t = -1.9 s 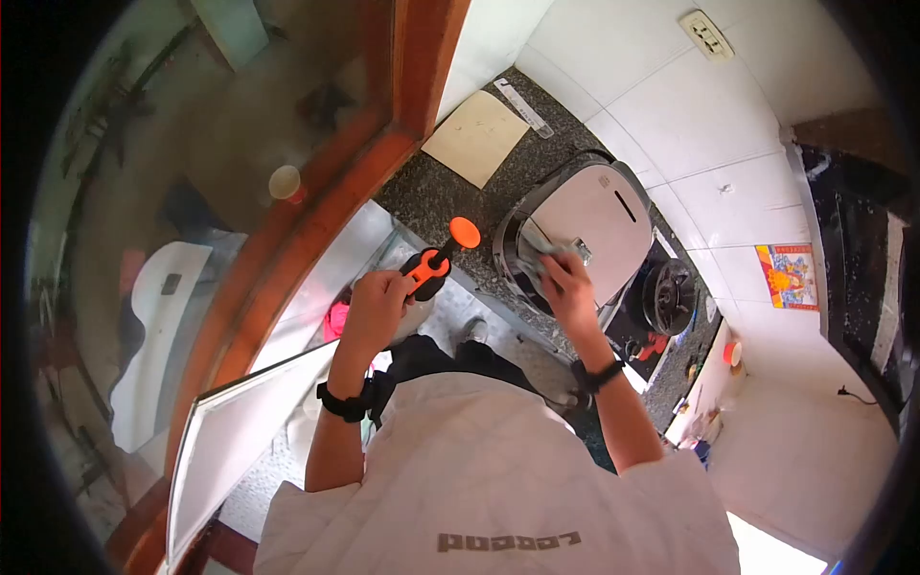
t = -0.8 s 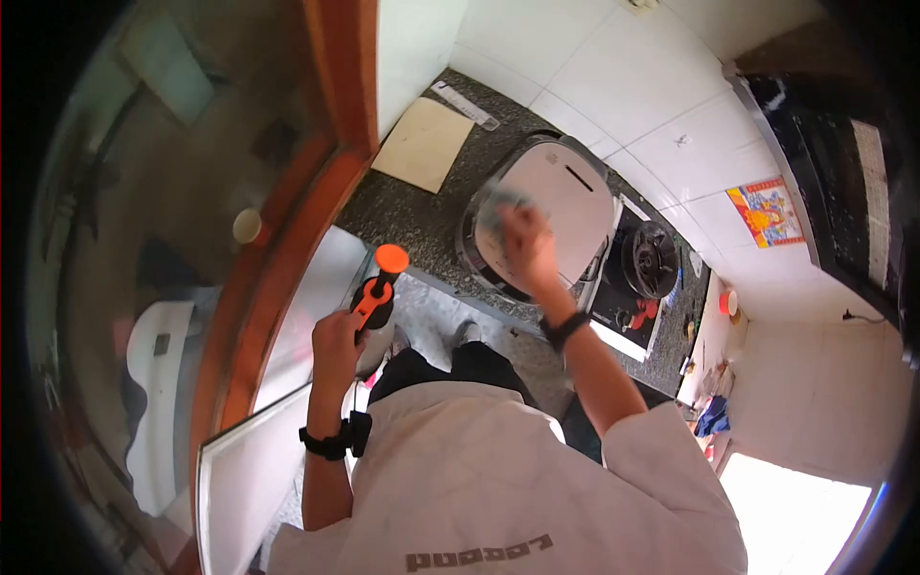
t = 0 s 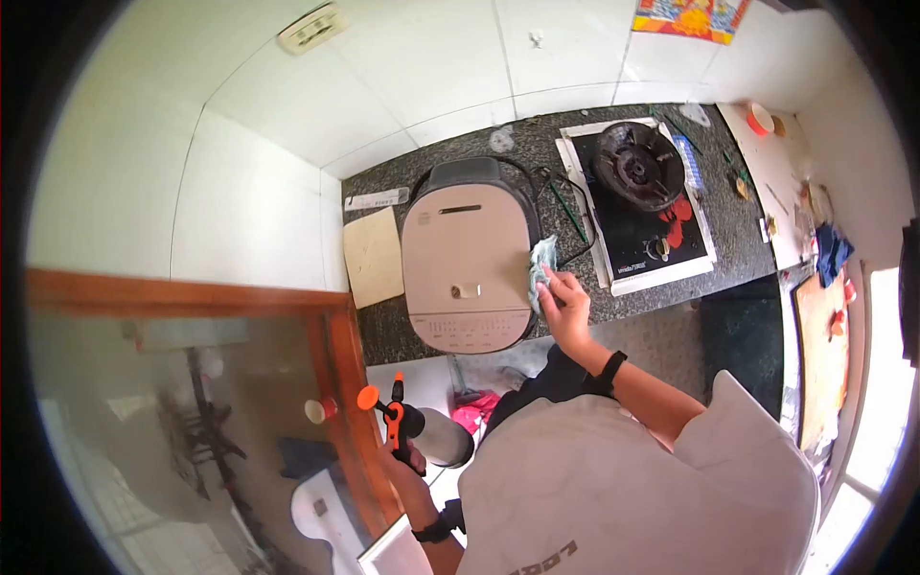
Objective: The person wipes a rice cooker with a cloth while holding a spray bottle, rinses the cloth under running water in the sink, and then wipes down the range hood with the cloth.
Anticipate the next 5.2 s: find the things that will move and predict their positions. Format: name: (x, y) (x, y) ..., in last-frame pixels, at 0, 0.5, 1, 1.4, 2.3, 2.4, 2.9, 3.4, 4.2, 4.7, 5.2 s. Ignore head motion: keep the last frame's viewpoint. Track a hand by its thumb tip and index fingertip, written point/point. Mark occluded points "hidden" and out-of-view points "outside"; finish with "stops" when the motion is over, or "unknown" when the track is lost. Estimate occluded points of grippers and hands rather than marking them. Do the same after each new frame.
pump spray bottle with orange and black top: (425, 428) (429, 400) (453, 406) (466, 406) (449, 403) (442, 408) (445, 420) (466, 419) (446, 427) (414, 442) (403, 454)
light blue-green cloth: (542, 269) (432, 175) (472, 166) (474, 162) (520, 219) (476, 205) (537, 224) (547, 268) (425, 321) (431, 354) (404, 328)
left hand: (384, 434)/(404, 438) (384, 421)/(406, 419) (415, 432)/(438, 437) (420, 431)/(441, 432) (401, 412)/(422, 422) (392, 420)/(415, 428) (397, 425)/(418, 436) (415, 426)/(436, 443) (444, 436)/(448, 435) (416, 454)/(426, 453) (406, 460)/(412, 458)
right hand: (540, 283)/(543, 262) (441, 167)/(435, 158) (481, 166)/(479, 165) (480, 175)/(483, 173) (502, 243)/(497, 224) (471, 235)/(466, 217) (543, 227)/(543, 212) (554, 269)/(551, 275) (433, 325)/(417, 307) (460, 375)/(459, 371) (433, 354)/(433, 346)

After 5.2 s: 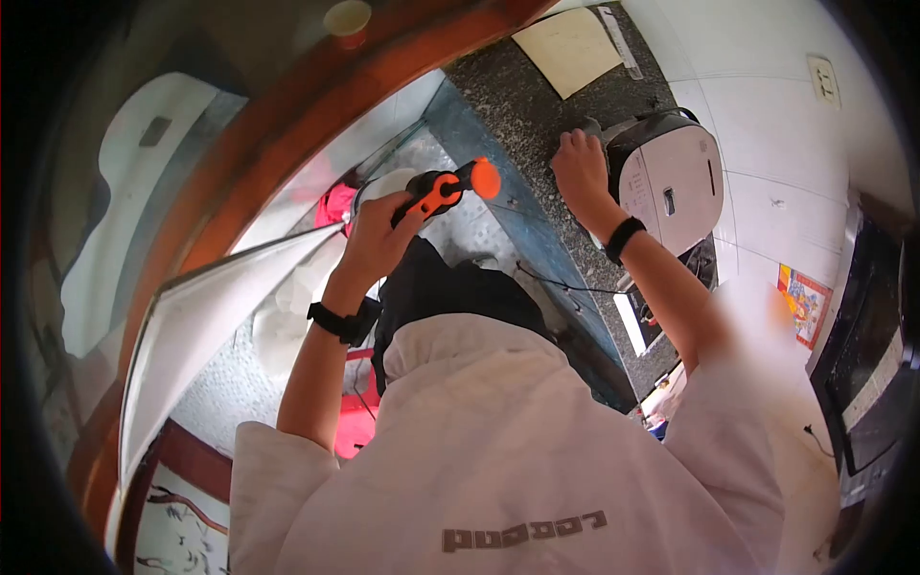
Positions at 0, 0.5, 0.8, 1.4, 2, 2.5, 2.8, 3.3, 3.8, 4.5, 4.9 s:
pump spray bottle with orange and black top: (418, 197) (448, 211) (530, 211) (714, 259) (703, 300) (687, 314) (682, 313) (617, 270) (557, 204) (432, 169) (476, 159)
light blue-green cloth: (586, 129) (653, 280) (658, 256) (654, 232) (736, 252) (754, 233) (707, 146) (741, 221) (726, 177) (660, 108) (682, 123)
left hand: (419, 210)/(413, 212) (443, 220)/(438, 227) (507, 216)/(491, 232) (760, 267)/(729, 281) (755, 338)/(722, 331) (720, 364)/(692, 349) (691, 351)/(664, 342) (602, 281)/(592, 275) (530, 218)/(534, 233) (415, 187)/(427, 209) (454, 170)/(458, 190)
right hand: (566, 172)/(569, 168) (638, 281)/(644, 273) (663, 247)/(661, 238) (668, 234)/(655, 220) (729, 262)/(737, 253) (759, 235)/(753, 229) (723, 126)/(713, 132) (752, 228)/(754, 221) (745, 157)/(741, 171) (651, 112)/(663, 111) (674, 126)/(688, 118)

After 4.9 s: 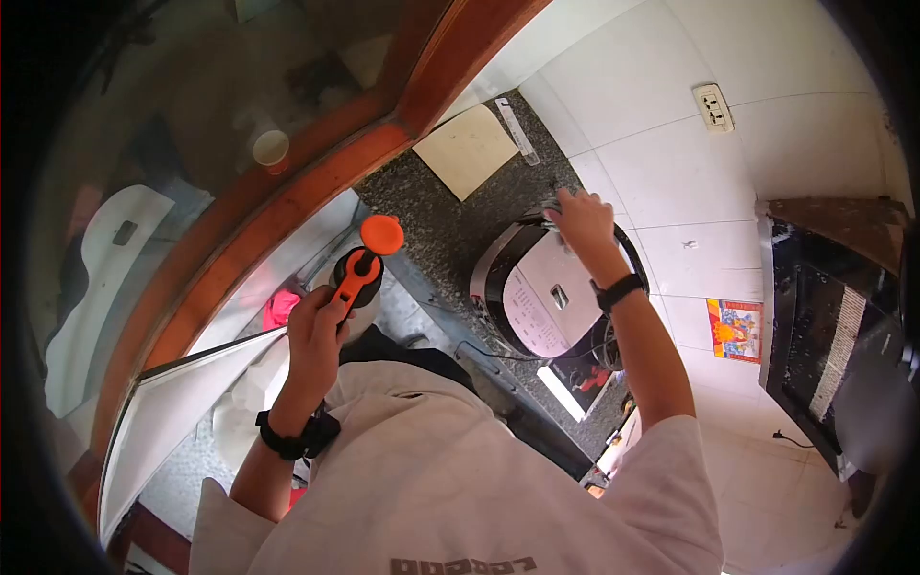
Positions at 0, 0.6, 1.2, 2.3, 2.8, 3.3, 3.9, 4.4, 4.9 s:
pump spray bottle with orange and black top: (354, 285) (348, 278) (444, 312) (557, 377) (563, 390) (520, 409) (549, 373) (619, 344) (619, 312)
light blue-green cloth: (555, 206) (623, 305) (634, 259) (620, 317) (625, 291) (608, 244) (595, 270) (533, 338) (561, 309)
left hand: (337, 296)/(345, 309) (329, 289)/(336, 302) (416, 304)/(420, 321) (559, 388)/(554, 392) (571, 409)/(560, 410) (510, 433)/(513, 433) (572, 384)/(554, 393) (683, 340)/(654, 351) (673, 311)/(647, 320)
right hand: (547, 211)/(561, 199) (635, 303)/(643, 294) (649, 258)/(651, 260) (617, 323)/(625, 309) (627, 295)/(637, 286) (619, 249)/(617, 242) (600, 279)/(602, 271) (537, 337)/(534, 335) (549, 320)/(549, 319)

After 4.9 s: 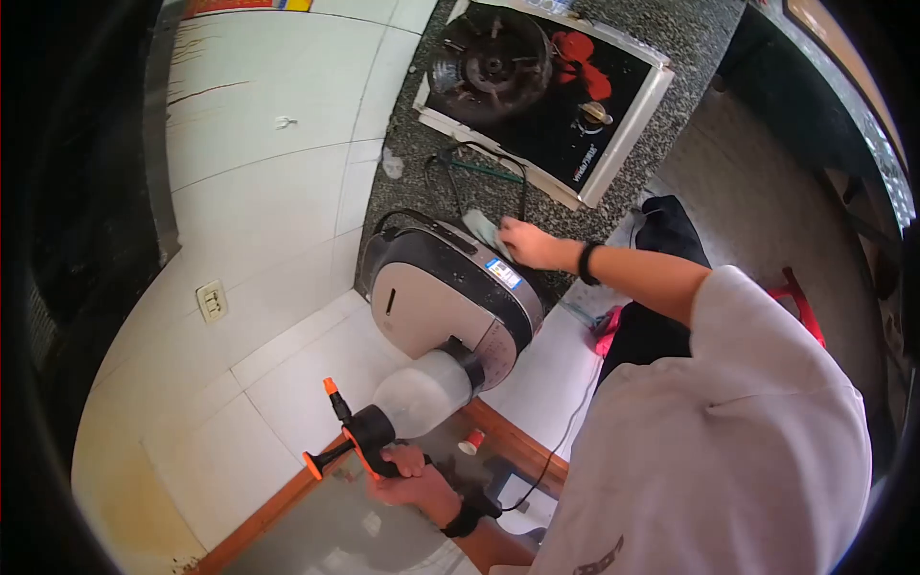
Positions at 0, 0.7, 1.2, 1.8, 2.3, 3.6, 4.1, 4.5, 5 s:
pump spray bottle with orange and black top: (404, 405) (413, 396) (410, 399) (404, 412) (393, 447) (390, 453) (389, 458) (411, 476) (454, 482)
light blue-green cloth: (486, 230) (463, 218) (510, 241) (511, 281) (521, 250) (503, 283) (490, 300) (421, 282) (462, 373)
left hand: (362, 468)/(385, 455) (387, 464)/(410, 454) (383, 466)/(404, 454) (388, 473)/(416, 448) (398, 467)/(407, 443) (393, 473)/(411, 445) (391, 475)/(409, 450) (419, 486)/(428, 480) (459, 493)/(470, 490)
right hand: (505, 243)/(504, 241) (485, 229)/(479, 226) (528, 259)/(526, 258) (527, 298)/(492, 279) (523, 262)/(522, 249) (498, 282)/(466, 263) (494, 306)/(475, 297) (444, 280)/(431, 277) (491, 388)/(455, 370)

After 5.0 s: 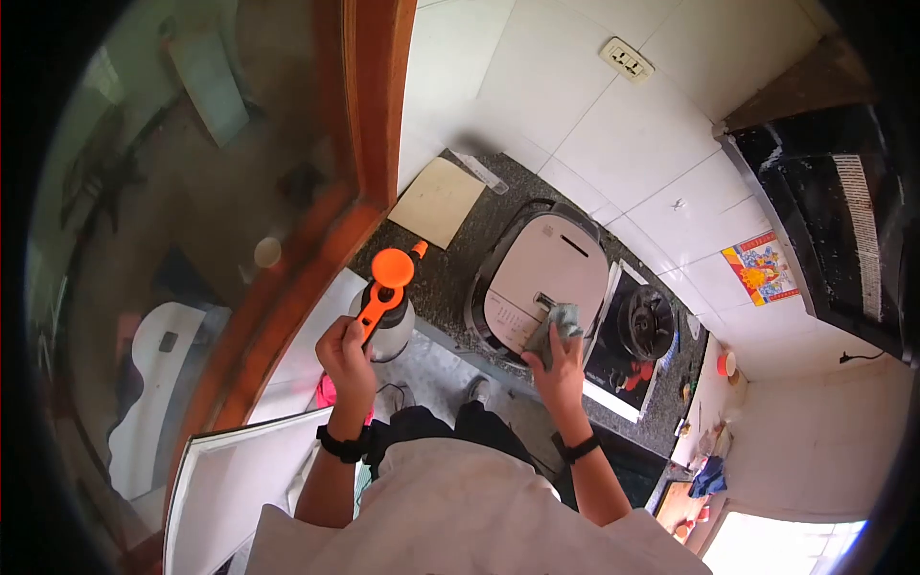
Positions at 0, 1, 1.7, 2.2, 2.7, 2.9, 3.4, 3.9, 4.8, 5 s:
pump spray bottle with orange and black top: (384, 312) (367, 342) (361, 334) (348, 346) (358, 342) (393, 327) (516, 305) (676, 353) (729, 337) (729, 337)
light blue-green cloth: (553, 329) (499, 282) (572, 315) (523, 224) (559, 309) (562, 313) (619, 343) (643, 332) (639, 319) (640, 304)
rose-gold and black rice cooker: (540, 280) (545, 285) (584, 274) (580, 277) (580, 277) (580, 277) (580, 277) (580, 277) (576, 275) (577, 269)
left hand: (354, 319)/(364, 337) (358, 348)/(366, 361) (359, 338)/(362, 352) (347, 359)/(353, 372) (351, 352)/(356, 365) (365, 344)/(359, 343) (409, 267)/(413, 285) (536, 310)/(510, 304) (577, 254)/(560, 226) (581, 257)/(559, 220)
right hand: (527, 352)/(555, 322) (480, 323)/(484, 295) (586, 344)/(578, 331) (536, 218)/(532, 212) (574, 327)/(564, 311) (570, 330)/(569, 314) (609, 362)/(622, 348) (633, 344)/(648, 340) (636, 328)/(641, 332) (638, 315)/(638, 316)

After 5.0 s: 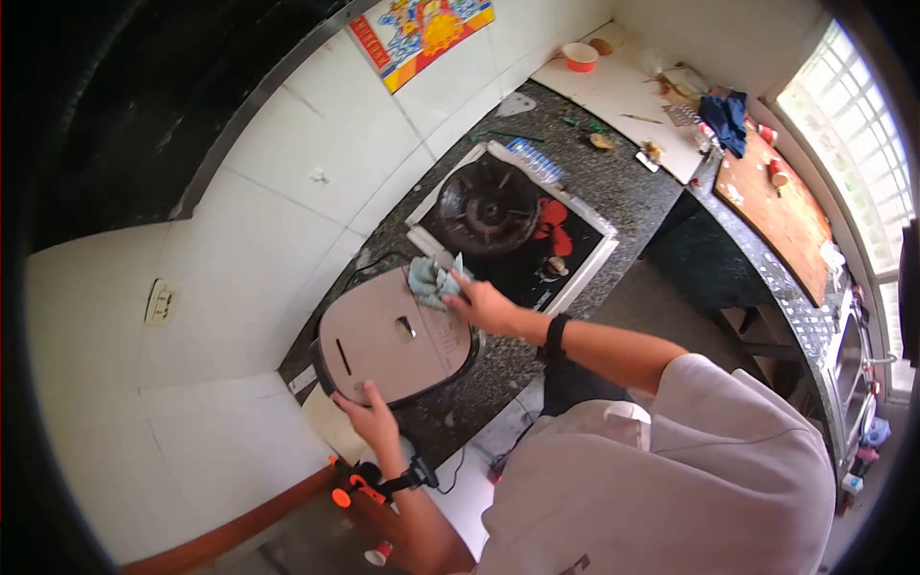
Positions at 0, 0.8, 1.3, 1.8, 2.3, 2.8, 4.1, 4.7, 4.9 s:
light blue-green cloth: (436, 280) (421, 270) (396, 251) (428, 281) (402, 293) (375, 320) (409, 384) (429, 373) (428, 332)
rose-gold and black rice cooker: (394, 336) (370, 329) (372, 335) (383, 355) (385, 358) (386, 360) (381, 355) stops
left hand: (367, 380)/(333, 388) (331, 356)/(304, 355) (327, 362)/(310, 366) (374, 391)/(334, 395) (374, 372)/(355, 351) (356, 380)/(335, 363) (340, 381)/(334, 374) (350, 378)/(346, 369) (351, 378)/(349, 370)
right hand: (446, 297)/(456, 272) (426, 291)/(436, 262) (405, 262)/(408, 259) (433, 306)/(436, 287) (416, 314)/(410, 302) (378, 320)/(371, 295) (406, 377)/(392, 353) (434, 385)/(436, 350) (430, 320)/(436, 290)

